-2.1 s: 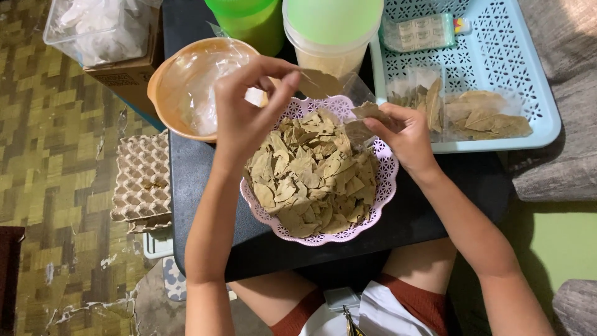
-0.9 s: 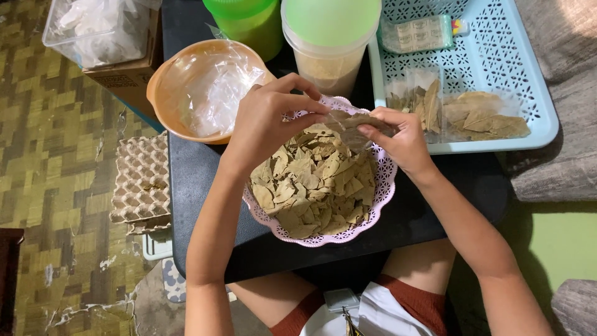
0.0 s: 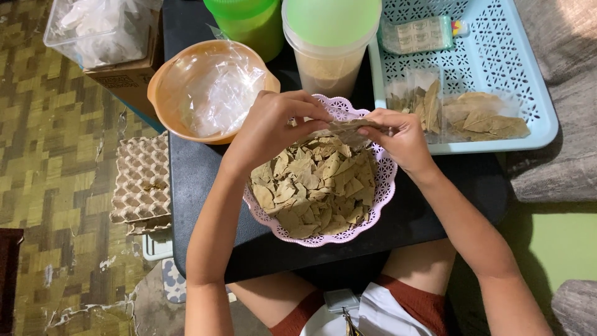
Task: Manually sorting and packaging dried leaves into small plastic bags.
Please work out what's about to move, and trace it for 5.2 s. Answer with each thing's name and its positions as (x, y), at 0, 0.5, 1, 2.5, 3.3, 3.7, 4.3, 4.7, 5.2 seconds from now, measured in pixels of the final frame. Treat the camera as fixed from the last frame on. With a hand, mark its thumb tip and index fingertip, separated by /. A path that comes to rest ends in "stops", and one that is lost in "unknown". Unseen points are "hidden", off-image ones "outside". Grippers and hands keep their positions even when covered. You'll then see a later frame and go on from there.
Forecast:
small clear plastic bag of dried leaves: (353, 131) (352, 132) (352, 132) (347, 137) (348, 136) (351, 134) (352, 138) (350, 135) (360, 118)
left hand: (325, 126)/(331, 123) (329, 136)/(332, 133) (328, 135)/(327, 131) (322, 150)/(303, 145) (322, 146)/(320, 127) (308, 135)/(300, 123) (339, 175)/(332, 170) (327, 159)/(324, 150) (324, 208)/(337, 204)
right hand: (354, 131)/(355, 128) (354, 131)/(353, 129) (355, 130)/(355, 129) (351, 139)/(355, 143) (351, 135)/(357, 142) (352, 133)/(357, 139) (350, 146)/(357, 150) (353, 143)/(357, 147) (365, 119)/(371, 116)

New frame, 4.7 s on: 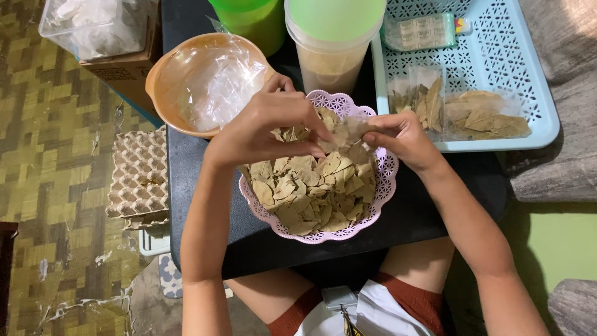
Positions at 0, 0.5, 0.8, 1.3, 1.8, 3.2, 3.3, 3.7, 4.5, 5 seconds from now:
small clear plastic bag of dried leaves: (353, 132) (363, 114) (363, 115) (362, 114) (364, 113) (355, 125) (355, 126) (351, 132) stops
small dried bay leaf: hidden hidden hidden hidden hidden (332, 102) (333, 106) (347, 122) hidden hidden
left hand: (331, 155)/(329, 145) (325, 205)/(337, 200) (323, 199)/(331, 197) (320, 203)/(331, 204) (339, 159)/(339, 158) (321, 100)/(313, 98) (323, 102)/(311, 101) (334, 116)/(328, 116) (343, 123)/(346, 117) (344, 122)/(341, 120)
right hand: (356, 139)/(359, 144) (368, 115)/(374, 112) (368, 118)/(372, 114) (366, 117)/(369, 117) (367, 115)/(373, 118) (362, 133)/(356, 123) (362, 135)/(356, 126) (358, 140)/(353, 131) (355, 133)/(362, 140) (354, 132)/(359, 139)

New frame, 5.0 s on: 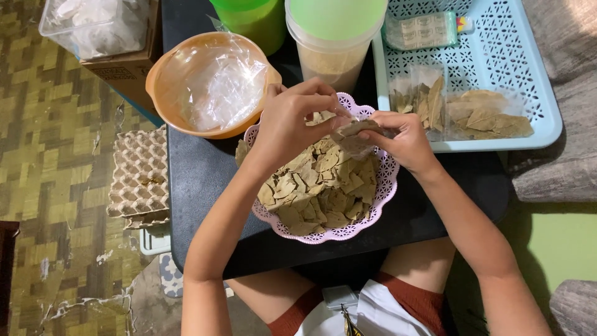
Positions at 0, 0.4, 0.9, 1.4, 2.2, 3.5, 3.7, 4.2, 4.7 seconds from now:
small clear plastic bag of dried leaves: (354, 132) (354, 132) (354, 134) (360, 118) (365, 114) (367, 111) (366, 111) (363, 114) (361, 117)
dried bay leaf: hidden hidden hidden hidden hidden hidden (342, 138) (304, 66) (325, 89)
left hand: (345, 121)/(342, 119) (343, 123)/(327, 126) (324, 131)/(297, 127) (322, 116)/(301, 114) (331, 195)/(365, 157) (349, 155)/(353, 148) (328, 139)/(334, 137) (285, 75)/(290, 60) (306, 88)/(311, 83)
right hand: (355, 131)/(360, 138) (360, 130)/(362, 136) (360, 136)/(354, 128) (371, 124)/(366, 113) (367, 118)/(371, 110) (370, 116)/(372, 109) (371, 117)/(375, 109) (372, 122)/(369, 112) (366, 125)/(363, 121)

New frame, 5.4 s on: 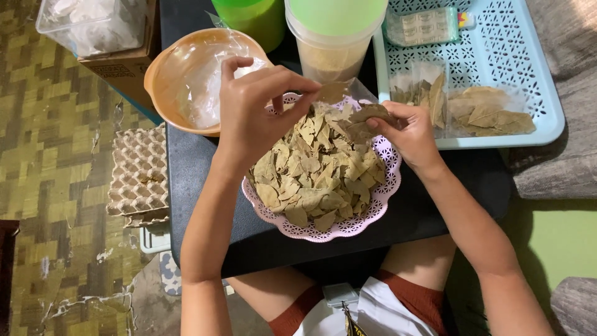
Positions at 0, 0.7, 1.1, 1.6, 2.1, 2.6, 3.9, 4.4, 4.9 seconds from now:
small clear plastic bag of dried leaves: (362, 116) (362, 115) (361, 115) (360, 120) (358, 124) (359, 124) (361, 111) (370, 105) (376, 106)
dried bay leaf: (332, 92) (318, 97) (317, 97) (342, 109) (351, 114) hidden hidden hidden hidden
left hand: (315, 90)/(315, 91) (302, 92)/(304, 92) (300, 94)/(303, 96) (330, 101)/(327, 103) (335, 112)/(339, 114) (342, 119)/(334, 117) (314, 83)/(313, 67) (350, 177)/(349, 171) (367, 204)/(367, 201)
right hand: (369, 123)/(364, 117) (371, 124)/(366, 119) (370, 123)/(365, 118) (368, 125)/(367, 126) (368, 127)/(364, 123) (369, 125)/(363, 118) (374, 119)/(370, 107) (381, 112)/(384, 109) (378, 108)/(382, 102)

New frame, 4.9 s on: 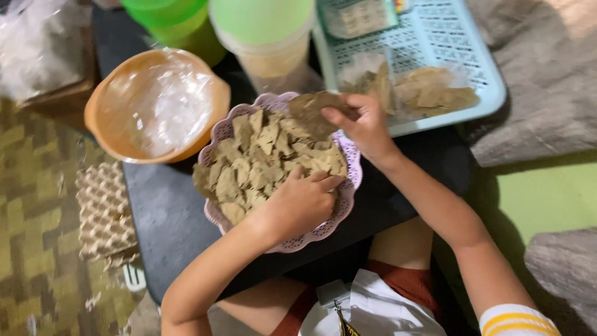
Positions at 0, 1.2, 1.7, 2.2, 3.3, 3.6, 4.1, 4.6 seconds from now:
small clear plastic bag of dried leaves: (314, 108) (311, 109) (311, 108) (302, 118) (297, 129) stops
large dried bay leaf: hidden hidden (270, 152) (219, 103) (257, 114) (263, 122) (275, 125) (275, 127)
left hand: (328, 206)/(329, 202) (273, 166)/(272, 162) (266, 151)/(267, 129) (191, 99)/(192, 99) (242, 104)/(239, 106) (251, 113)/(250, 113) (264, 122)/(258, 115) (262, 133)/(258, 110)
right hand: (317, 111)/(321, 103) (320, 112)/(323, 110) (322, 112)/(326, 112) (311, 121)/(312, 122) (308, 131)/(305, 126) (307, 134)/(302, 124) (302, 136)/(300, 133) (303, 136)/(298, 130)

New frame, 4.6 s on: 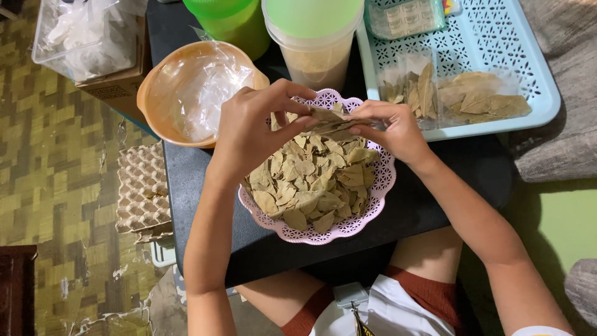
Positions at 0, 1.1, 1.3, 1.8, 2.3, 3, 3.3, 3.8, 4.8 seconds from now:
small clear plastic bag of dried leaves: (341, 125) (342, 126) (340, 125) (343, 120) (344, 119) (345, 118) (345, 114) (350, 102) (352, 101)
left hand: (312, 121)/(312, 98) (330, 125)/(335, 98) (316, 122)/(324, 89) (318, 117)/(325, 78) (323, 116)/(334, 77) (324, 117)/(321, 80) (310, 107)/(310, 78) (288, 153)/(291, 141) (282, 123)/(271, 121)
right hand: (346, 130)/(342, 123) (346, 132)/(345, 130) (347, 130)/(344, 127) (348, 123)/(348, 123) (349, 121)/(348, 121) (352, 122)/(352, 123) (349, 120)/(348, 122) (359, 106)/(360, 110) (360, 107)/(361, 108)

